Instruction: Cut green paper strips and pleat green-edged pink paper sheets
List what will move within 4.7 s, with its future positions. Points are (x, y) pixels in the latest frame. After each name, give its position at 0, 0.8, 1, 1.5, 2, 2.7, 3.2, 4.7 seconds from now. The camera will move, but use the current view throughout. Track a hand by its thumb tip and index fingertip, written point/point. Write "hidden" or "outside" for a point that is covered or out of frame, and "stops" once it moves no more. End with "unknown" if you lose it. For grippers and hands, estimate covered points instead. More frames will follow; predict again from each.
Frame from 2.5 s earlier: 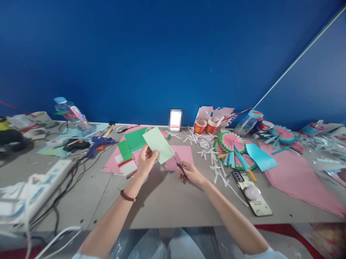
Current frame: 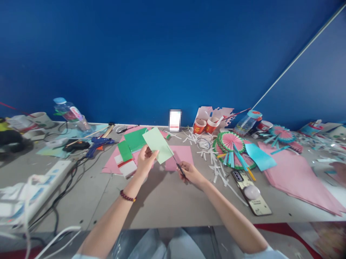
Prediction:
light green paper sheet: (158, 145) (158, 145) (158, 145) (158, 145) (157, 147) (156, 149) (159, 150) (161, 152)
left hand: (159, 151)/(154, 145) (159, 151)/(155, 146) (159, 150)/(155, 146) (159, 151)/(155, 146) (159, 150)/(156, 146) (159, 151)/(158, 153) (163, 153)/(161, 156) (165, 155)/(164, 158)

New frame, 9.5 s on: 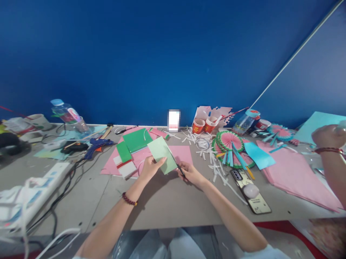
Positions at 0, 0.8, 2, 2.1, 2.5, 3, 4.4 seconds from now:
light green paper sheet: (162, 155) (161, 159) (165, 163) (165, 163) (165, 163) (165, 164) (166, 167)
left hand: (167, 159)/(164, 163) (161, 155)/(160, 157) (167, 158)/(166, 162) (168, 158)/(166, 162) (167, 159)/(166, 162) (167, 159)/(166, 162) (169, 161)/(166, 164)

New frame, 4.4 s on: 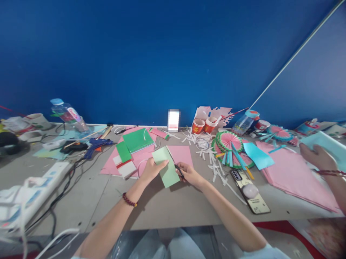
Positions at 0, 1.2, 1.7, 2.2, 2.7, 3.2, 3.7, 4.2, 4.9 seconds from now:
light green paper sheet: (166, 167) (156, 159) (134, 150) (162, 158) (166, 157) (161, 150) (157, 145) (155, 144) (159, 146)
black-handled scissors: (175, 165) (183, 158) (185, 156) (182, 160) (184, 160) (180, 163) (179, 163) (176, 166) (177, 166)
left hand: (168, 161)/(166, 164) (156, 153)/(155, 153) (140, 145)/(140, 149) (163, 156)/(161, 156) (168, 161)/(167, 158) (163, 156)/(160, 148) (159, 152)/(156, 144) (157, 151)/(152, 145) (160, 153)/(156, 146)
right hand: (174, 169)/(177, 171) (181, 160)/(183, 165) (182, 159)/(184, 162) (176, 168)/(180, 163) (177, 167)/(183, 162) (176, 167)/(179, 167) (176, 166)/(178, 169) (174, 171)/(176, 170) (175, 169)/(177, 170)

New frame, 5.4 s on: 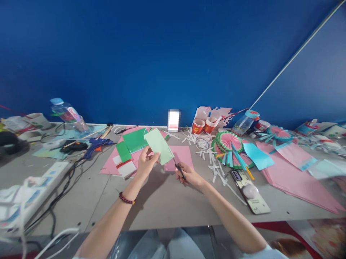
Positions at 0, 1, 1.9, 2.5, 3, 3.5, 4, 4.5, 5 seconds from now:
left hand: (160, 153)/(156, 146) (159, 152)/(156, 146) (159, 153)/(155, 145) (159, 153)/(155, 146) (159, 153)/(156, 145) (159, 153)/(156, 145) (159, 152)/(155, 146) (159, 152)/(158, 152) (161, 153)/(160, 154)

